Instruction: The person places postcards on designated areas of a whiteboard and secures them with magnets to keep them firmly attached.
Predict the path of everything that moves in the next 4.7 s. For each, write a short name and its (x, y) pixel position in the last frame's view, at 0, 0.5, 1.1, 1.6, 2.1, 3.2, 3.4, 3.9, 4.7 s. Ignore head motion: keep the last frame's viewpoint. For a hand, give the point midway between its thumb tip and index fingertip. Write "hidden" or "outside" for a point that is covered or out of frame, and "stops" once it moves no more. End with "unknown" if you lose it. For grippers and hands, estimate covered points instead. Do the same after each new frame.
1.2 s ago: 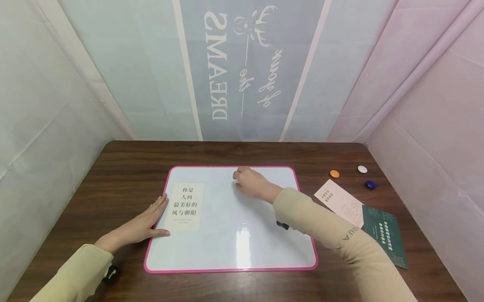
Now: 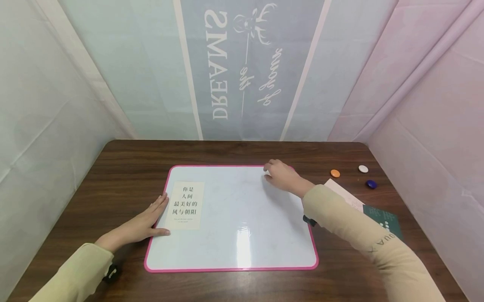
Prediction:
right hand: (269, 175) (282, 172) (298, 169) (312, 164) (324, 161) (340, 163) (342, 166) (344, 170) (342, 172)

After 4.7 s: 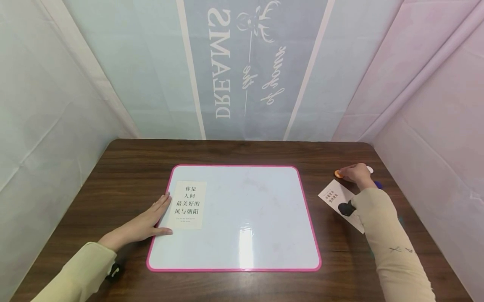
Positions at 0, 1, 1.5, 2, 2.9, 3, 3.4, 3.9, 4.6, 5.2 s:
orange round magnet: (338, 174) (333, 172) (328, 170) (320, 167) (303, 163) (301, 163) (296, 163) (289, 165) (277, 167) (267, 167)
right hand: (346, 173) (342, 170) (337, 166) (329, 164) (310, 160) (309, 160) (302, 161) (295, 163) (283, 165) (272, 165)

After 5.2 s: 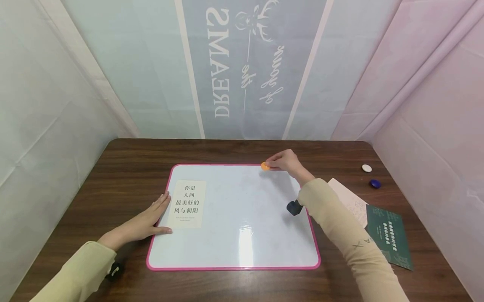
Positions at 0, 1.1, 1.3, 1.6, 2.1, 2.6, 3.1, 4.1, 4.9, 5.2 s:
orange round magnet: (265, 166) (245, 167) (242, 168) (237, 168) (227, 170) (218, 173) (210, 176) (198, 179) (192, 180) (192, 182)
right hand: (271, 164) (249, 165) (246, 166) (240, 166) (230, 168) (221, 170) (213, 173) (201, 176) (195, 178) (195, 179)

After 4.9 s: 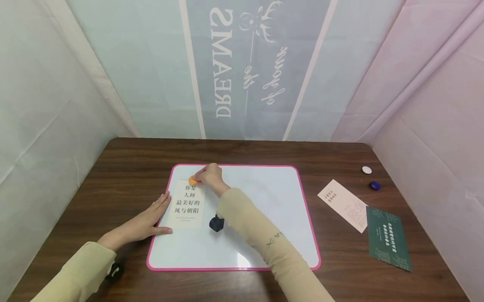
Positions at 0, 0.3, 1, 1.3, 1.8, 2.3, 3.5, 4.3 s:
right hand: (196, 178) (196, 179) (197, 181) (200, 180) (203, 183) (212, 187) (236, 195) (255, 196)

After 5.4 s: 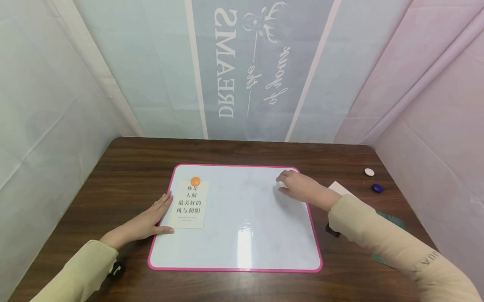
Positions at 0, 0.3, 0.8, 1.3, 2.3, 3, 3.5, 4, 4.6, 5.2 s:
pale pink postcard: (340, 190) (340, 190) (340, 190) (340, 190) (340, 190) (340, 190) (344, 208) (343, 203) stops
right hand: (284, 187) (291, 185) (308, 185) (323, 183) (347, 182) (354, 192) (356, 201) (355, 202) (355, 201) (356, 196)

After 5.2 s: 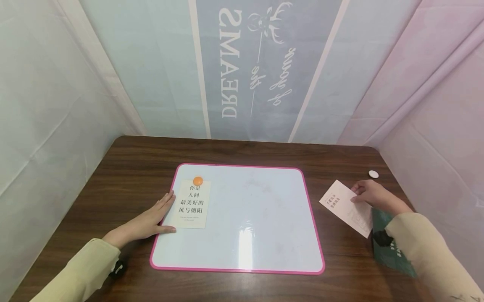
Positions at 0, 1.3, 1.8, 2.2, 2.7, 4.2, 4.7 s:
pale pink postcard: (346, 208) (339, 194) (333, 191) (326, 191) (319, 188) (295, 194) (286, 193)
dark green postcard: (389, 250) (390, 249) (386, 258) (385, 275) stops
right hand: (359, 199) (355, 188) (350, 185) (342, 185) (334, 184) (311, 190) (301, 189)

